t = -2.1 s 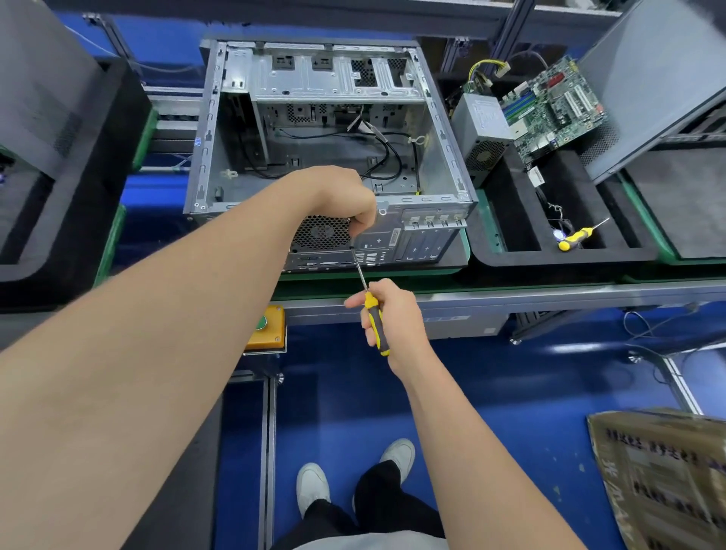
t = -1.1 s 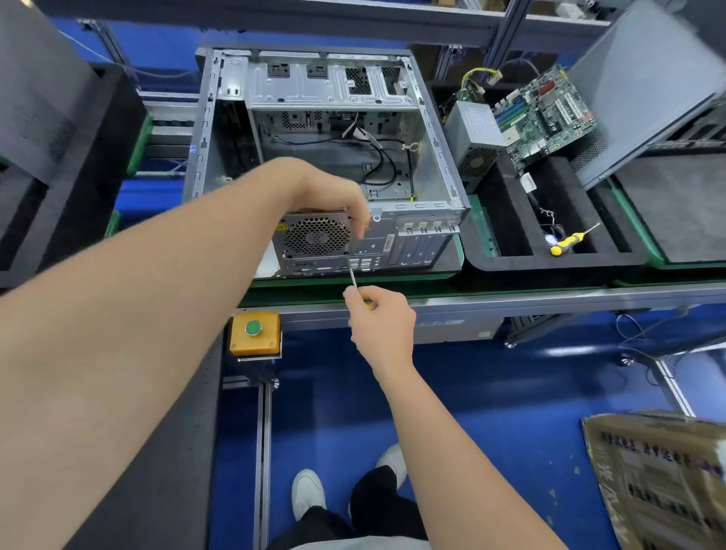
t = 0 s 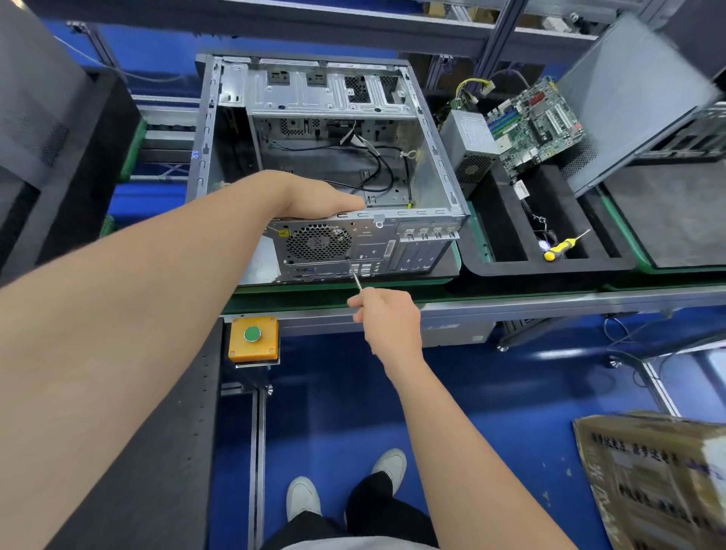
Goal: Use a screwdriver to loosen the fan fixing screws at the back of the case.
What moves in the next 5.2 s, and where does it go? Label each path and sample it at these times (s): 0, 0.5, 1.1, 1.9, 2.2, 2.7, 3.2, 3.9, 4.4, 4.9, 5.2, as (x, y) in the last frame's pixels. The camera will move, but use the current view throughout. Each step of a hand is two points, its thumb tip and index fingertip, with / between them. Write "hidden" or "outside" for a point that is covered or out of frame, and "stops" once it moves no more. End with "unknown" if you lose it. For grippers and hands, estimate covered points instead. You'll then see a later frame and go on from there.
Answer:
yellow and gray screwdriver: (362, 291) (371, 317) (364, 304) (359, 293) (365, 306) (366, 314) (354, 280) (367, 308) (365, 304) (361, 306) (357, 285)
right hand: (371, 296)/(353, 311) (354, 294)/(341, 291) (356, 290)/(343, 299) (361, 294)/(353, 306) (361, 293)/(356, 306) (352, 294)/(346, 298) (359, 291)/(357, 306) (354, 289)/(341, 289) (358, 290)/(353, 303) (350, 294)/(336, 286) (365, 290)/(352, 293)

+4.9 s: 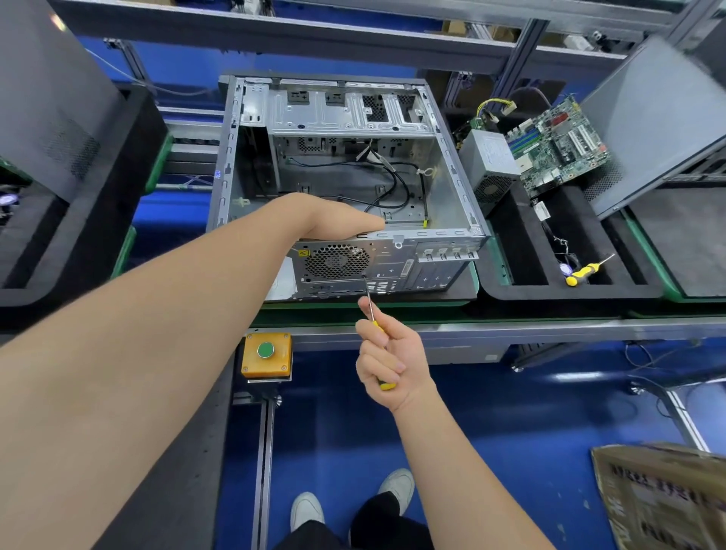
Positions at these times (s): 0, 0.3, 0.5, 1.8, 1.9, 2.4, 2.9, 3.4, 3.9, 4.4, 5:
yellow and gray screwdriver: (377, 329) (373, 306) (370, 300) (382, 339) (375, 341) (381, 335) (378, 322) (380, 341) (375, 305) (390, 336) (372, 306)
left hand: (385, 223)/(366, 224) (384, 223)/(365, 222) (385, 224)/(366, 223) (375, 228)/(359, 238) (381, 226)/(365, 228) (376, 226)/(368, 235) (379, 221)/(370, 236) (378, 224)/(365, 237) (421, 249)/(383, 242) (342, 269)/(343, 249) (341, 270)/(345, 248)
right hand: (366, 315)/(352, 307) (381, 312)/(367, 315) (376, 317)/(372, 314) (375, 310)/(350, 315) (369, 311)/(348, 315) (368, 308)/(354, 311) (374, 309)/(363, 318) (375, 315)/(358, 318) (381, 309)/(369, 308) (370, 311)/(353, 308) (376, 312)/(369, 324)

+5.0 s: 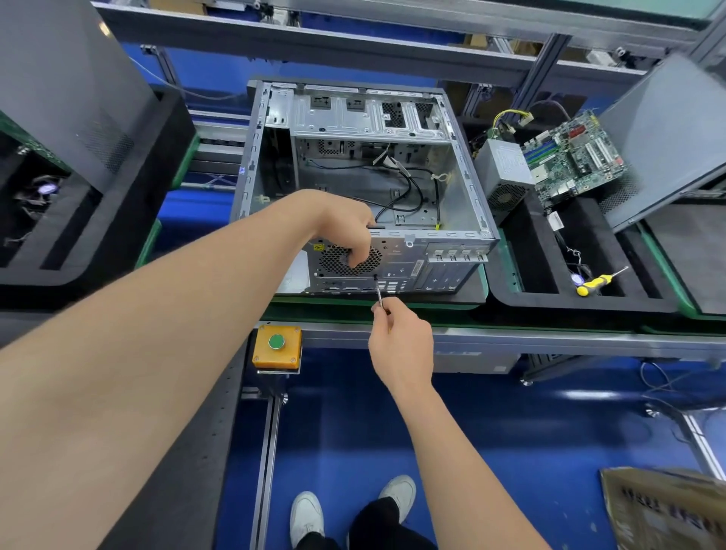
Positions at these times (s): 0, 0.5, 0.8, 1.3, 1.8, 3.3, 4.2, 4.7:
yellow and gray screwdriver: (381, 303) (386, 348) (383, 350) (422, 365) (419, 366) (383, 348) (429, 365) (557, 328)
left hand: (354, 265)/(358, 246) (352, 265)/(354, 250) (354, 264)/(355, 246) (354, 264)/(358, 250) (368, 262)/(368, 247) (375, 281)/(386, 287) (420, 308)/(439, 303) (535, 276)/(532, 278)
right hand: (385, 309)/(378, 320) (374, 280)/(360, 280) (376, 285)/(362, 291) (376, 279)/(373, 289) (376, 280)/(374, 293) (379, 296)/(367, 310) (425, 302)/(425, 309) (562, 281)/(553, 286)

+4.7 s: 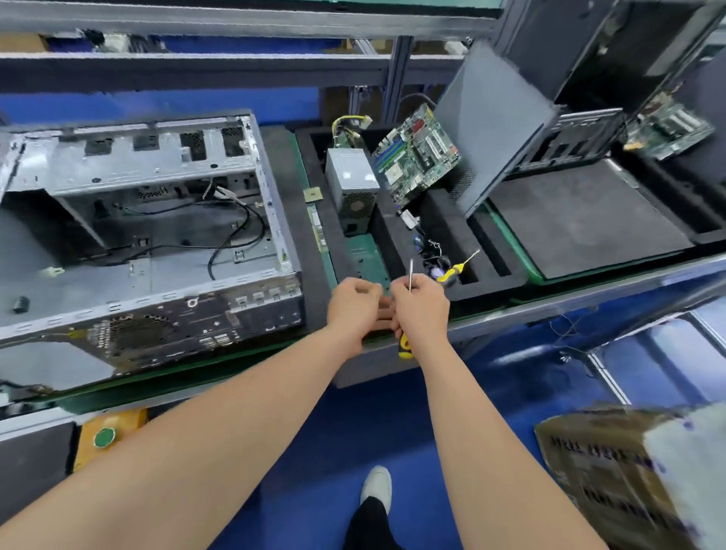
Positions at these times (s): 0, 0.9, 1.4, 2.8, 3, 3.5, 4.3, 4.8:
yellow and gray screwdriver: (405, 337) (310, 233) (153, 337) (172, 424) (170, 423) (144, 427) stops
black case fan: (134, 333) (134, 333) (134, 333) (113, 292) (139, 325) (124, 332) (125, 331) (133, 328)
left hand: (376, 287)/(376, 289) (348, 345)/(357, 307) (66, 376)/(76, 368) (78, 330)/(108, 334) (84, 329)/(121, 320) (79, 344)/(101, 345) (117, 357)/(90, 351) (117, 357)/(107, 348)
right hand: (400, 287)/(394, 294) (291, 191)/(267, 189) (113, 291)/(104, 301) (151, 383)/(137, 393) (149, 379)/(135, 389) (129, 388)/(107, 396) (131, 390)/(101, 390) (119, 395)/(99, 389)

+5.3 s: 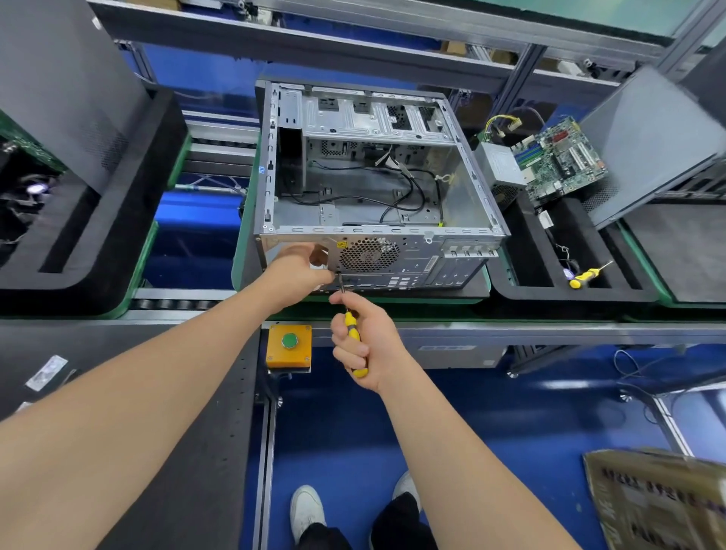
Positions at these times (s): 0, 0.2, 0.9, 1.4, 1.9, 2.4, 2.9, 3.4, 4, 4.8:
yellow and gray screwdriver: (352, 328) (350, 296) (351, 332) (355, 331) (359, 324) (359, 328) (346, 334) (344, 337) (355, 329) (364, 318)
left hand: (335, 273)/(332, 262) (342, 270)/(337, 265) (328, 276)/(321, 259) (331, 275)/(319, 265) (332, 277)/(322, 263) (326, 278)/(316, 267) (329, 278)/(317, 261) (329, 276)/(323, 263) (327, 278)/(318, 268) (334, 273)/(323, 275)
right hand: (341, 301)/(325, 302) (350, 301)/(348, 313) (350, 312)/(330, 312) (352, 318)/(333, 325) (344, 302)/(335, 313) (341, 305)/(330, 314) (338, 312)/(330, 317) (330, 315)/(328, 315) (347, 298)/(328, 298) (349, 293)/(333, 298)

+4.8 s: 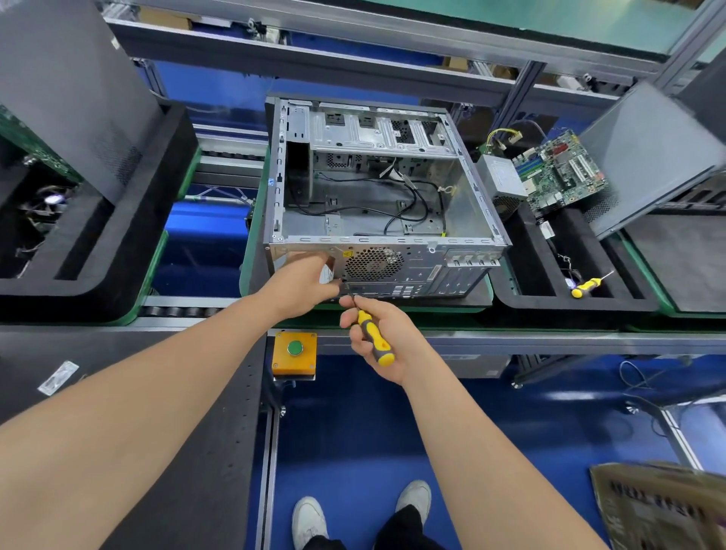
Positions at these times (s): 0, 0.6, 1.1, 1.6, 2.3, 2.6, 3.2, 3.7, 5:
yellow and gray screwdriver: (369, 325) (376, 335) (349, 306) (361, 337) (365, 332) (370, 328) (356, 341) (360, 337) (351, 298)
right hand: (354, 300)/(339, 306) (355, 303)/(340, 302) (347, 305)/(343, 315) (350, 304)/(334, 308) (349, 302)/(334, 310) (351, 302)/(338, 303) (353, 305)/(335, 317) (352, 306)/(336, 310) (354, 309)/(357, 316)

